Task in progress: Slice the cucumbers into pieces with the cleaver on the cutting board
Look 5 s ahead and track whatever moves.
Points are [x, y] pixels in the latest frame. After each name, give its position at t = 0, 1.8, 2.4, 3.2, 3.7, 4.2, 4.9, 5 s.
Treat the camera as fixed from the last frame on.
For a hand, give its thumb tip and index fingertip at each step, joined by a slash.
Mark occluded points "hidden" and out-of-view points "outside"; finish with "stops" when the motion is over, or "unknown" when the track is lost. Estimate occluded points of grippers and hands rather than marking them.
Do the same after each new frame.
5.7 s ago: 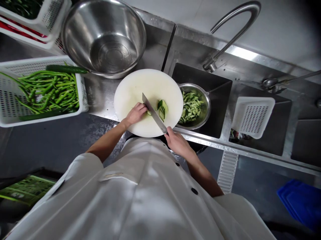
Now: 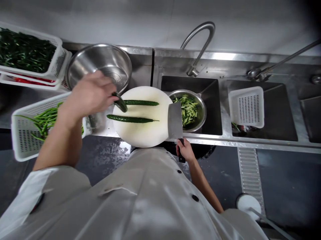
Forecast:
steel cleaver: [175, 122] [175, 125] [177, 123] [170, 120] [157, 112] [192, 125] [224, 178] [223, 179]
dark green cucumber: [137, 103] hidden [137, 113] [138, 116] [137, 117] [136, 114] stops
dark green cucumber: [119, 102] hidden [138, 109] [137, 112] [136, 113] [134, 110] stops
dark green cucumber: [130, 119] [130, 119] [133, 120] [137, 122] [136, 123] [144, 121] stops
left hand: [119, 98]/[117, 99] [167, 107]/[168, 107] [146, 122]/[147, 109] [155, 120]/[154, 108] [154, 120]/[152, 110] [162, 115]/[163, 104] [205, 155]/[211, 153] [215, 158]/[219, 155]
right hand: [176, 139]/[179, 143] [174, 143]/[175, 147] [179, 143]/[179, 140] [175, 144]/[174, 138] [163, 132]/[163, 128] [184, 149]/[183, 145] [211, 195]/[212, 197] [211, 197]/[213, 199]

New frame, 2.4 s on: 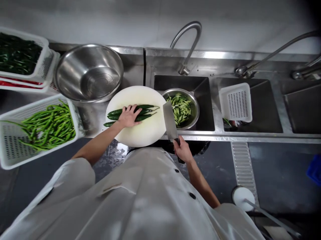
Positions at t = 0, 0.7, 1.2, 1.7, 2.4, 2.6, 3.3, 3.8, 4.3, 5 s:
steel cleaver: [170, 122] [163, 119] [150, 112] [185, 122] [218, 172] [217, 174] [203, 140] [161, 120] [147, 123] [126, 126]
dark green cucumber: [130, 114] [131, 117] [131, 118] [130, 115] [130, 115] [130, 115] [130, 115] [131, 116] [136, 109] [135, 107]
dark green cucumber: [127, 121] [130, 123] [130, 124] [137, 121] [137, 121] [137, 121] [137, 121] [134, 121] [140, 113] [141, 112]
left hand: [141, 123]/[141, 110] [149, 120]/[148, 108] [148, 120]/[146, 110] [155, 115]/[156, 104] [199, 151]/[204, 149] [209, 154]/[212, 150] [165, 106]/[166, 97] [134, 126]/[133, 110] [143, 116]/[134, 104] [123, 126]/[124, 124]
right hand: [173, 140]/[173, 138] [169, 142]/[168, 136] [156, 131]/[157, 127] [179, 146]/[177, 143] [207, 190]/[208, 191] [207, 191]/[209, 193] [203, 160]/[203, 158] [172, 139]/[169, 131] unknown

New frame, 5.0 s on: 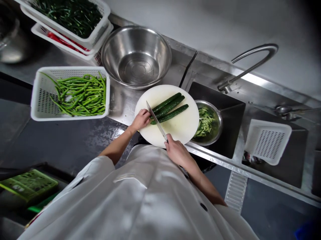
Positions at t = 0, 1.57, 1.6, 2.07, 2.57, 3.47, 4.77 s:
steel cleaver: [156, 121] hidden hidden [221, 147] [180, 121] stops
dark green cucumber: [168, 108] [168, 108] [168, 108] [168, 103] [160, 112] stops
dark green cucumber: [166, 103] [166, 103] [166, 103] [167, 98] [159, 105] stops
dark green cucumber: [171, 115] [171, 115] [171, 115] [171, 108] [160, 119] stops
left hand: [148, 119]/[150, 117] [210, 157]/[213, 153] [209, 154]/[213, 151] [170, 112]/[171, 96] [164, 125]/[170, 109] [161, 124]/[165, 113] [162, 118]/[165, 110]

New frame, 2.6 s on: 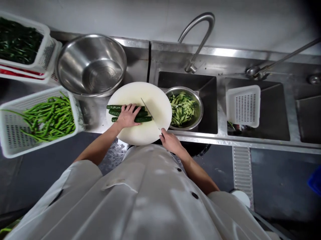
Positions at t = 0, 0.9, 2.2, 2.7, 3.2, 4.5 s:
steel cleaver: [151, 116] [151, 115] [153, 116] [147, 118] [145, 118] [140, 116]
left hand: [140, 124]/[140, 107] [137, 124]/[137, 113] [135, 118]/[136, 109] [135, 118]/[136, 110] [136, 118]/[135, 110] [130, 114]/[130, 111]
right hand: [161, 136]/[160, 133] [166, 130]/[164, 128] [165, 136]/[166, 132] [162, 138]/[162, 136] [162, 138]/[162, 136] [154, 134]/[154, 132]

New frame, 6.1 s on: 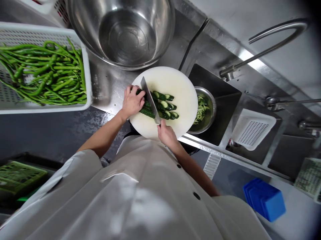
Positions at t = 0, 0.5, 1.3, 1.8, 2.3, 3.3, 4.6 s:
steel cleaver: [150, 101] [158, 102] [170, 107] [165, 111] [164, 103] [154, 105] [172, 131]
dark green cucumber: [144, 103] [150, 103] [157, 106] [155, 106] [154, 106] [149, 105] hidden
dark green cucumber: [140, 93] [148, 96] [153, 99] [151, 99] [150, 99] [146, 99] hidden
dark green cucumber: [145, 111] [151, 112] [159, 114] [156, 114] [156, 113] [154, 113] hidden
left hand: [147, 98]/[145, 94] [153, 111]/[147, 93] [158, 109]/[154, 101] [155, 108]/[154, 103] [149, 104]/[148, 99] [147, 104]/[148, 100] [143, 97]/[144, 93]
right hand: [159, 127]/[161, 122] [168, 124]/[170, 119] [181, 133]/[181, 128] [178, 136]/[178, 132] [174, 130]/[175, 125] [165, 128]/[166, 123] [183, 154]/[180, 150]

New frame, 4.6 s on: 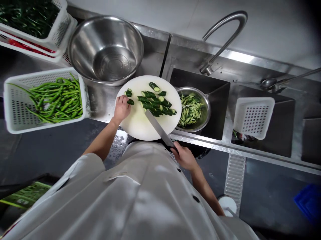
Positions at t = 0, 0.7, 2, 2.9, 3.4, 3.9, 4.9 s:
steel cleaver: [159, 129] [145, 120] [140, 118] [143, 120] [141, 120] [140, 121] [173, 118]
left hand: [130, 104]/[129, 101] [134, 114]/[138, 114] [134, 115]/[136, 116] [133, 117]/[136, 116] [134, 117]/[137, 118] [134, 117]/[136, 118] [157, 113]/[154, 96]
right hand: [171, 149]/[170, 147] [157, 140]/[157, 136] [152, 138]/[152, 134] [154, 140]/[155, 136] [152, 140]/[153, 137] [152, 142]/[153, 139] [174, 145]/[175, 142]

